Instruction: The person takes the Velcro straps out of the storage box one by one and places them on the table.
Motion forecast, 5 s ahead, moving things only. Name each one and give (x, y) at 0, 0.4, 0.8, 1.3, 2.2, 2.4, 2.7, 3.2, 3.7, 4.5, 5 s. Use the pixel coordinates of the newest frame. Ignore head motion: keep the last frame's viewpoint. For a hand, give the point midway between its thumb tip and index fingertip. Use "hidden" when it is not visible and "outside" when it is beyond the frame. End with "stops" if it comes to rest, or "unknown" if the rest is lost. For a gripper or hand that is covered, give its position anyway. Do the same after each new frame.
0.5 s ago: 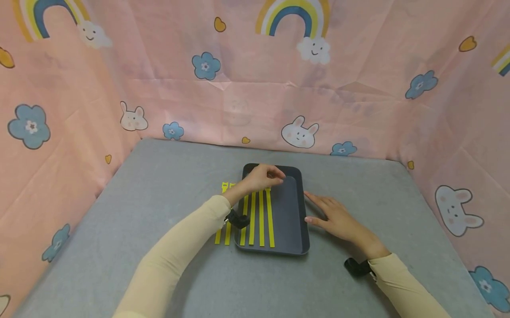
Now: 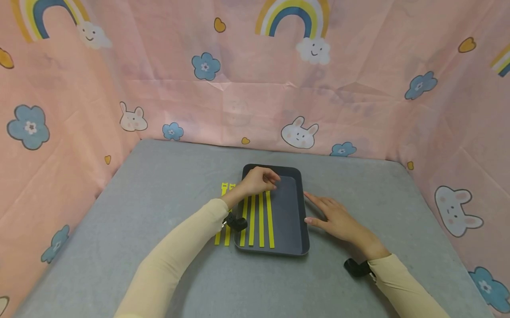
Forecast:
yellow Velcro strap: (270, 217) (270, 217) (270, 217) (279, 219) (281, 219) (281, 219) (282, 218) stops
left hand: (284, 184) (281, 186) (279, 188) (285, 192) (290, 192) (290, 192) (290, 192) (290, 191) (293, 191) (294, 191) (294, 187)

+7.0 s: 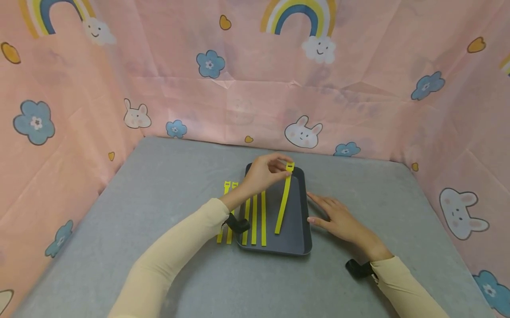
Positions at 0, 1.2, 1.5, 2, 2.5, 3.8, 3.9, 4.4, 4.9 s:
yellow Velcro strap: (284, 198) (264, 187) (251, 184) (228, 181) (219, 185) (214, 212) stops
left hand: (299, 168) (276, 155) (261, 150) (236, 145) (227, 152) (229, 180) stops

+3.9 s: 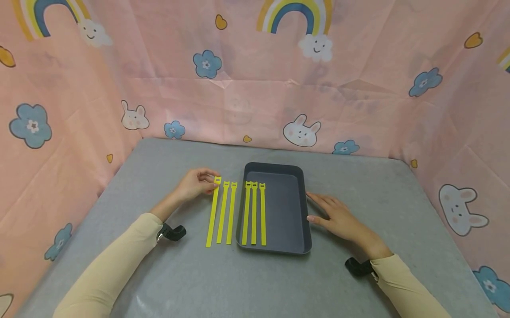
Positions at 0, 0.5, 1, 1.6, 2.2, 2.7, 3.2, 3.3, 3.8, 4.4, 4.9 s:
left hand: (227, 180) (229, 181) (229, 181) (228, 182) (228, 183) (228, 177) (238, 163) (239, 163) (255, 160) (278, 168) (288, 175)

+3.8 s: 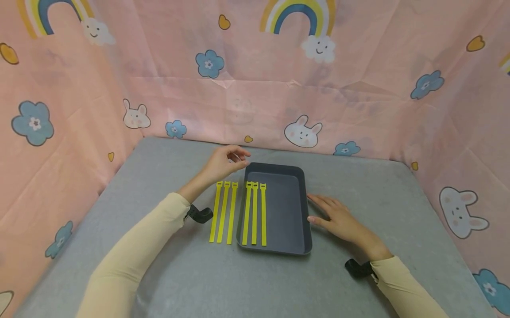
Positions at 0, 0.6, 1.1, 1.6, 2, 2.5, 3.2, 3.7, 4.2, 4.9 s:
yellow Velcro strap: (264, 214) (264, 214) (264, 214) (264, 214) (264, 214) (264, 214) (264, 215) (267, 215) (276, 216) (285, 218)
left hand: (257, 160) (279, 168) (290, 176) (292, 181) (290, 183) (288, 186) (289, 191) (293, 194) (299, 194) (296, 186)

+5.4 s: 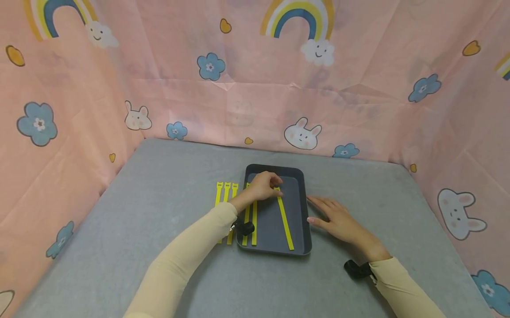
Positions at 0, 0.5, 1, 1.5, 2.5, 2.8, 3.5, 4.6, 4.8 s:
yellow Velcro strap: (284, 218) (284, 219) (282, 219) (284, 219) (282, 217) (284, 216) (285, 215) (290, 207) (290, 204)
left hand: (289, 188) (287, 189) (289, 190) (291, 190) (295, 187) (296, 186) (297, 184) (303, 176) (302, 175)

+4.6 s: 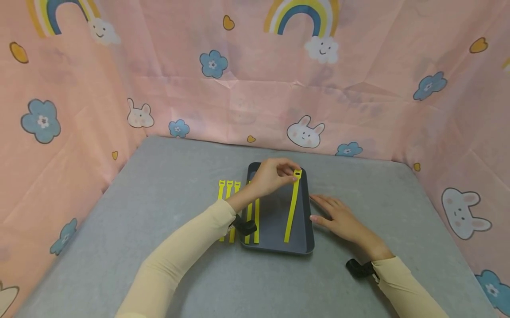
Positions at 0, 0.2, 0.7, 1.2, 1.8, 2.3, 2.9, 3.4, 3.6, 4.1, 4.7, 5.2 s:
yellow Velcro strap: (292, 206) (293, 203) (289, 199) (264, 196) (225, 196) (207, 205) (206, 210) stops
left hand: (306, 175) (306, 173) (301, 166) (274, 158) (233, 159) (217, 170) (220, 179) (224, 181) (223, 182) (223, 182) (232, 161) (260, 171)

